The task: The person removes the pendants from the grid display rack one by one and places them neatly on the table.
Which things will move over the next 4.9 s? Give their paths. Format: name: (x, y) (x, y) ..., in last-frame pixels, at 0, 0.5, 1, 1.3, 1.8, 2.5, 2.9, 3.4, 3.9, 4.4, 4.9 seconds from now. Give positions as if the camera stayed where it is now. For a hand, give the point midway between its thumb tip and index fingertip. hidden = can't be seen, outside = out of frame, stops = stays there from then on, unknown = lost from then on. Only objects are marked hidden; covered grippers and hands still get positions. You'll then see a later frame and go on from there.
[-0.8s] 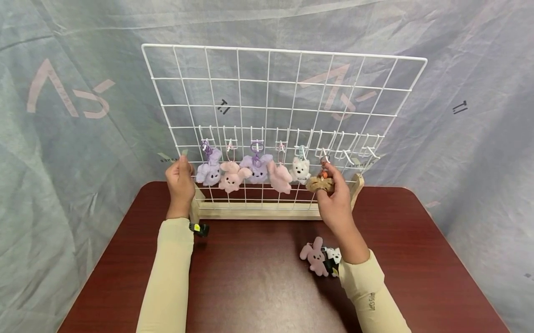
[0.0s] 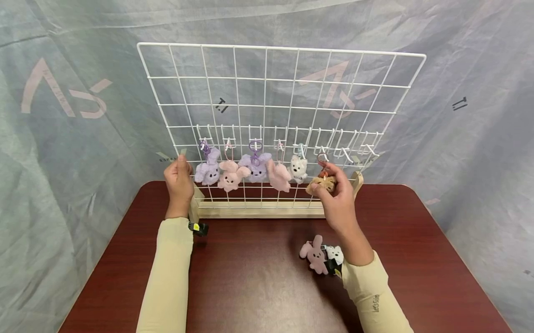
brown capybara plush pendant: (322, 185) (323, 186) (324, 187) (317, 189) (308, 195) (301, 208) (297, 218) (300, 232) (298, 238) (296, 251) (297, 260)
right hand: (319, 173) (320, 174) (321, 177) (315, 181) (307, 187) (297, 198) (291, 208) (290, 217) (287, 225) (285, 238) (286, 244)

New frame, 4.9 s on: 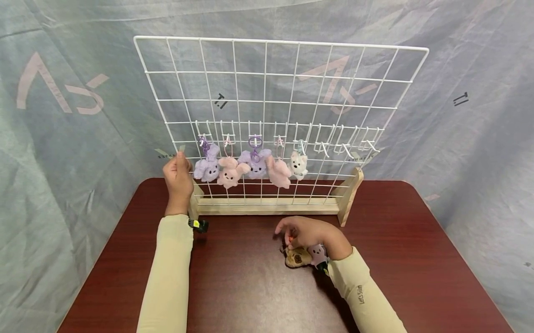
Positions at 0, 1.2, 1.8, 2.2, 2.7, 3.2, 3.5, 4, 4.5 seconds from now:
white bear plush pendant: (299, 165) (299, 165) (299, 165) (296, 164) (295, 165) (300, 168) (301, 170) (300, 177) (302, 184)
right hand: (286, 241) (285, 205) (299, 176) (297, 172) (298, 169) (303, 166) (302, 166) (300, 176) (304, 177)

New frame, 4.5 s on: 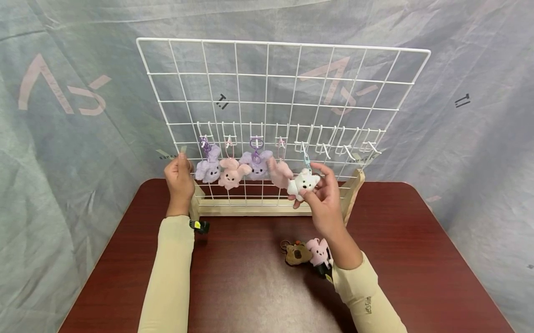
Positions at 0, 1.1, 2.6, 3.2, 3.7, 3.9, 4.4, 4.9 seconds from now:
white bear plush pendant: (303, 185) (280, 215) (277, 252) (278, 251) (279, 253) stops
right hand: (306, 178) (276, 217) (275, 250) (275, 247) (277, 246) (278, 247) stops

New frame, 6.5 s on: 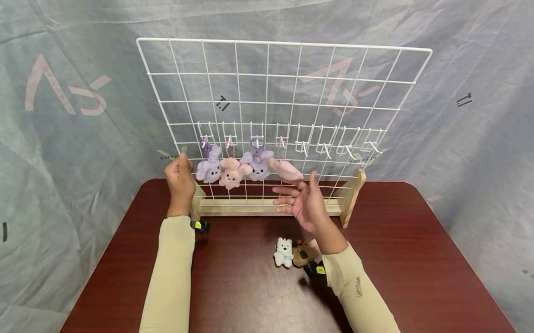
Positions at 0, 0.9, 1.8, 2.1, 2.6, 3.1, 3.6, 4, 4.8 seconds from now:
pink bunny plush pendant: (286, 170) (283, 177) (287, 182) (288, 183) (290, 182) (283, 186) (276, 193) (274, 195) (271, 210)
right hand: (299, 174) (288, 182) (284, 173) (286, 171) (286, 172) (286, 174) (279, 181) (278, 181) (273, 193)

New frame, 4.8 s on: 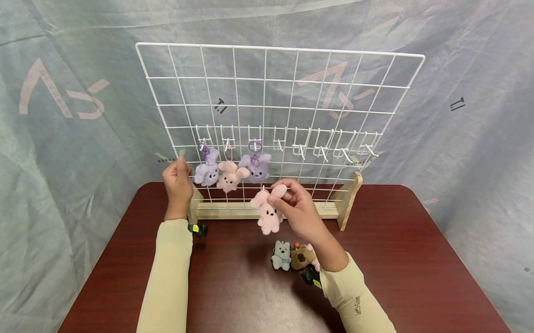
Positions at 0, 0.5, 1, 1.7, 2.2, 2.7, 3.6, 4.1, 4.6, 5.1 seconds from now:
pink bunny plush pendant: (269, 212) (266, 215) (265, 222) (267, 228) (269, 235) (266, 237) (264, 245) (265, 249) stops
right hand: (271, 195) (268, 204) (265, 212) (264, 213) (262, 216) (261, 216) (261, 231) (260, 235) (259, 237) (259, 239)

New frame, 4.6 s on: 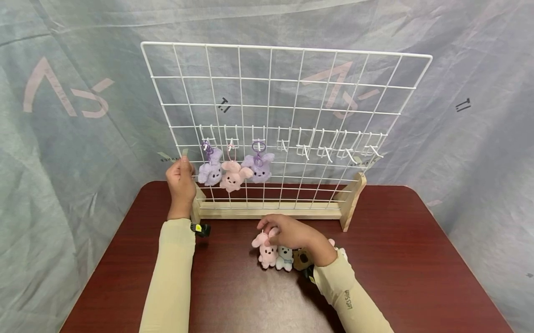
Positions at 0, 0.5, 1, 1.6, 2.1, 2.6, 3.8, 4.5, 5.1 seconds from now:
right hand: (261, 237) (262, 239) (262, 242) (265, 243) (265, 245) (264, 242) (262, 191) (257, 178) (256, 180)

